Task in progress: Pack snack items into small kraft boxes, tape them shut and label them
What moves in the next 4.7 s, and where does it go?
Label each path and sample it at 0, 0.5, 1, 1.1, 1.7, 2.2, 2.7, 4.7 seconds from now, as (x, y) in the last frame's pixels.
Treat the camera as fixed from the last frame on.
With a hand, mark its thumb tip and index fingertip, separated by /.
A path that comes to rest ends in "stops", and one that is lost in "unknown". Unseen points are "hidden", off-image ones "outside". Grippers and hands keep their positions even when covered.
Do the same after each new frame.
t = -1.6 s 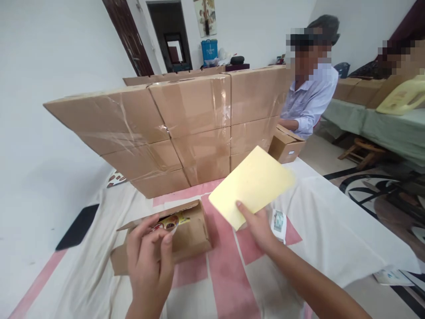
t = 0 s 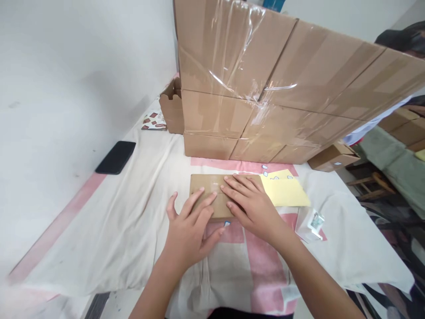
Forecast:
small blue-edged label sticker: (227, 224) (221, 222) (215, 235) (215, 235) (215, 235) (213, 234) (225, 242) (261, 227)
left hand: (222, 223)/(214, 218) (216, 223)/(217, 215) (213, 218)/(219, 216) (215, 218)/(220, 212) (215, 216)/(218, 203) (215, 215)/(215, 201) (209, 213)/(211, 201) unknown
right hand: (229, 201)/(220, 188) (230, 205)/(212, 197) (227, 207)/(218, 202) (228, 207)/(219, 202) (237, 205)/(223, 206) (217, 237)/(210, 226) (229, 235)/(225, 239) (259, 227)/(256, 204)

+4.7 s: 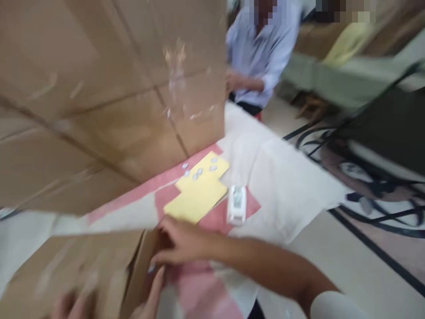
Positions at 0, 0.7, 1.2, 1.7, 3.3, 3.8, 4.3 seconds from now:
small kraft box: (86, 276) (199, 182) (252, 138) (249, 121) (241, 121) stops

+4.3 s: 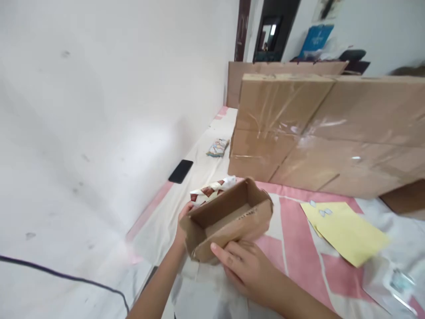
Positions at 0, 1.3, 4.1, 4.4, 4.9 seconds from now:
small kraft box: (227, 220) (263, 242) (260, 247) (260, 246) (255, 235)
white and brown snack packet: (212, 190) (264, 193) (281, 246) (277, 247) (282, 217)
left hand: (203, 203)/(207, 206) (227, 190)/(218, 187) (253, 232)/(247, 235) (251, 225)/(252, 238) (250, 213)/(255, 209)
right hand: (230, 260)/(210, 245) (310, 269)/(305, 257) (309, 280)/(302, 270) (303, 268)/(312, 251) (302, 264)/(303, 265)

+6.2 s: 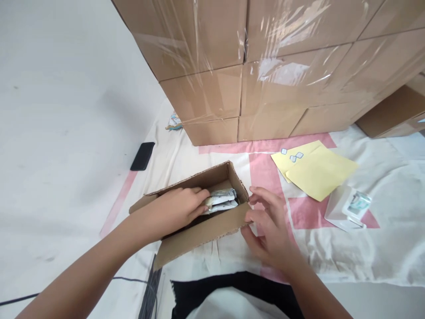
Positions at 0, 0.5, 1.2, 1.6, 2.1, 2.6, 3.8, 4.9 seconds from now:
small kraft box: (196, 213) (195, 209) (201, 199) (202, 195) (198, 198) stops
white and brown snack packet: (219, 201) (201, 206) hidden hidden hidden hidden hidden hidden
strip of clear tape: hidden hidden hidden hidden hidden hidden (370, 234) (357, 237)
left hand: (209, 203)/(206, 208) (155, 203)/(166, 190) (180, 202)/(171, 178) (204, 216)/(203, 190) (343, 255)/(359, 225) (365, 240)/(378, 203) (364, 235)/(368, 199) (343, 224)/(364, 199)
right hand: (249, 222)/(246, 224) (247, 223)/(232, 216) (231, 201)/(232, 170) (270, 208)/(264, 198) (377, 216)/(364, 224) (361, 212)/(368, 227) (370, 229)/(384, 258) (356, 231)/(360, 251)

